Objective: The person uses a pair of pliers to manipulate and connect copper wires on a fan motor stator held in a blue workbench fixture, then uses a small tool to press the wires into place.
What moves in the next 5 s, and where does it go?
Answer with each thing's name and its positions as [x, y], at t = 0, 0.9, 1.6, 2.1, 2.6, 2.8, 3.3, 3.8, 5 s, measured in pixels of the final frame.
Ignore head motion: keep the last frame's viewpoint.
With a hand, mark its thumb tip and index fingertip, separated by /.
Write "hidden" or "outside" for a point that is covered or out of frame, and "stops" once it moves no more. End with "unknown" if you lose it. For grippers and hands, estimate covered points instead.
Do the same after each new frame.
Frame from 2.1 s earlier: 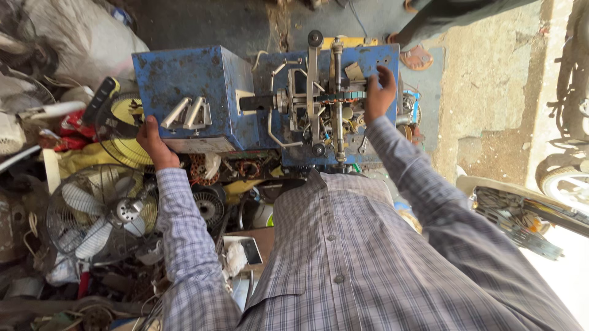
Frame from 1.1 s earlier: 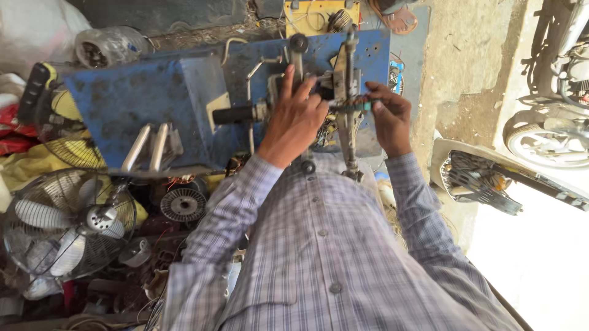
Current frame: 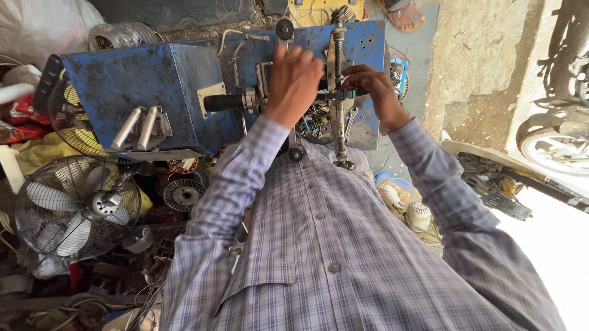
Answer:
teal fan stator with copper windings on a steel shaft: [341, 95] [345, 91] [346, 81] [347, 82] [349, 83] [351, 85] [348, 81] [348, 83] [347, 86]
left hand: [320, 62]/[312, 70] [326, 130]/[332, 117] [352, 64]/[342, 59] [340, 52]/[328, 47] [337, 50]/[325, 51] [337, 50]/[325, 54] stops
right hand: [365, 79]/[344, 83] [344, 107]/[336, 104] [350, 95]/[347, 91] [349, 94]/[347, 90] [353, 104]/[356, 94] [348, 107]/[352, 91] [346, 113]/[350, 92] [344, 114]/[349, 90] [360, 95]/[375, 86]

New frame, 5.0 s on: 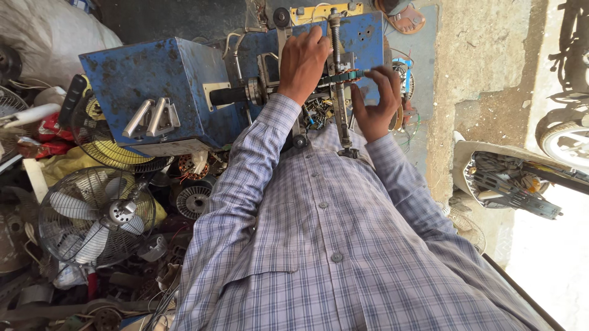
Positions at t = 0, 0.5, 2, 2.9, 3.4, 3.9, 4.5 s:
left hand: [330, 49]/[317, 53] [329, 47]/[319, 52] [328, 120]/[333, 105] [342, 55]/[330, 49] [323, 38]/[318, 45] [333, 118]/[331, 106] [328, 69]/[315, 67]
right hand: [355, 85]/[368, 75] [347, 80]/[356, 71] [351, 63]/[351, 59] [344, 82]/[344, 83] [356, 52]/[344, 65] [351, 60]/[350, 61] [336, 106]/[340, 85]

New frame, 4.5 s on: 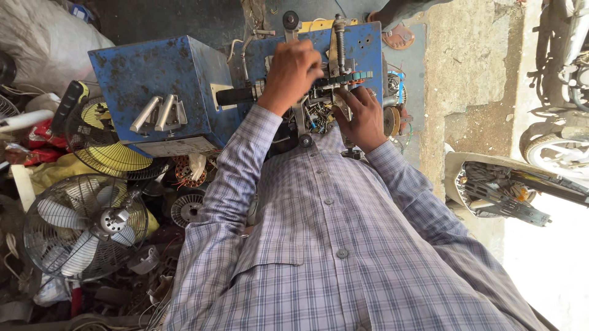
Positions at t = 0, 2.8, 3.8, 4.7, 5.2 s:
teal fan stator with copper windings on a steel shaft: [347, 79] [325, 81] [328, 79] [322, 76] [320, 77]
left hand: [326, 74]/[314, 72] [286, 28]/[268, 14] [111, 127]/[117, 117] [261, 140]/[260, 147] [259, 135]/[259, 139]
right hand: [333, 109]/[338, 89] [334, 48]/[327, 48] [315, 55]/[322, 49] [313, 66]/[315, 39] [313, 67]/[313, 41]

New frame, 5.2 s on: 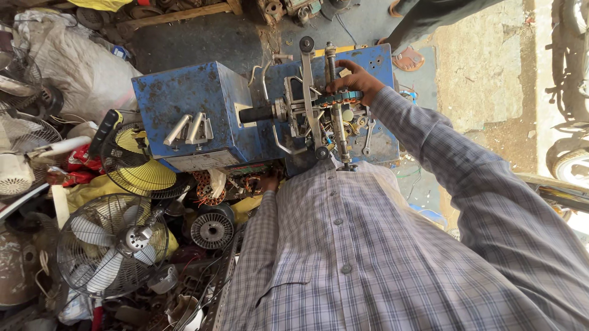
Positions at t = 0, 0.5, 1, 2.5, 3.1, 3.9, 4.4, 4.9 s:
teal fan stator with copper windings on a steel shaft: [338, 98] [339, 98] [336, 99] [322, 94] [327, 91] [332, 92] stops
left hand: [280, 155]/[280, 159] [280, 154]/[280, 158] [178, 179]/[179, 179] [136, 129]/[143, 125] [141, 136]/[147, 129] [143, 136]/[153, 132] [143, 139]/[152, 137] [143, 138]/[153, 138]
right hand: [332, 89]/[331, 67] [331, 90]/[332, 66] [330, 88]/[329, 66] [319, 85]/[319, 61] [322, 81]/[318, 60] [324, 84]/[324, 61] stops

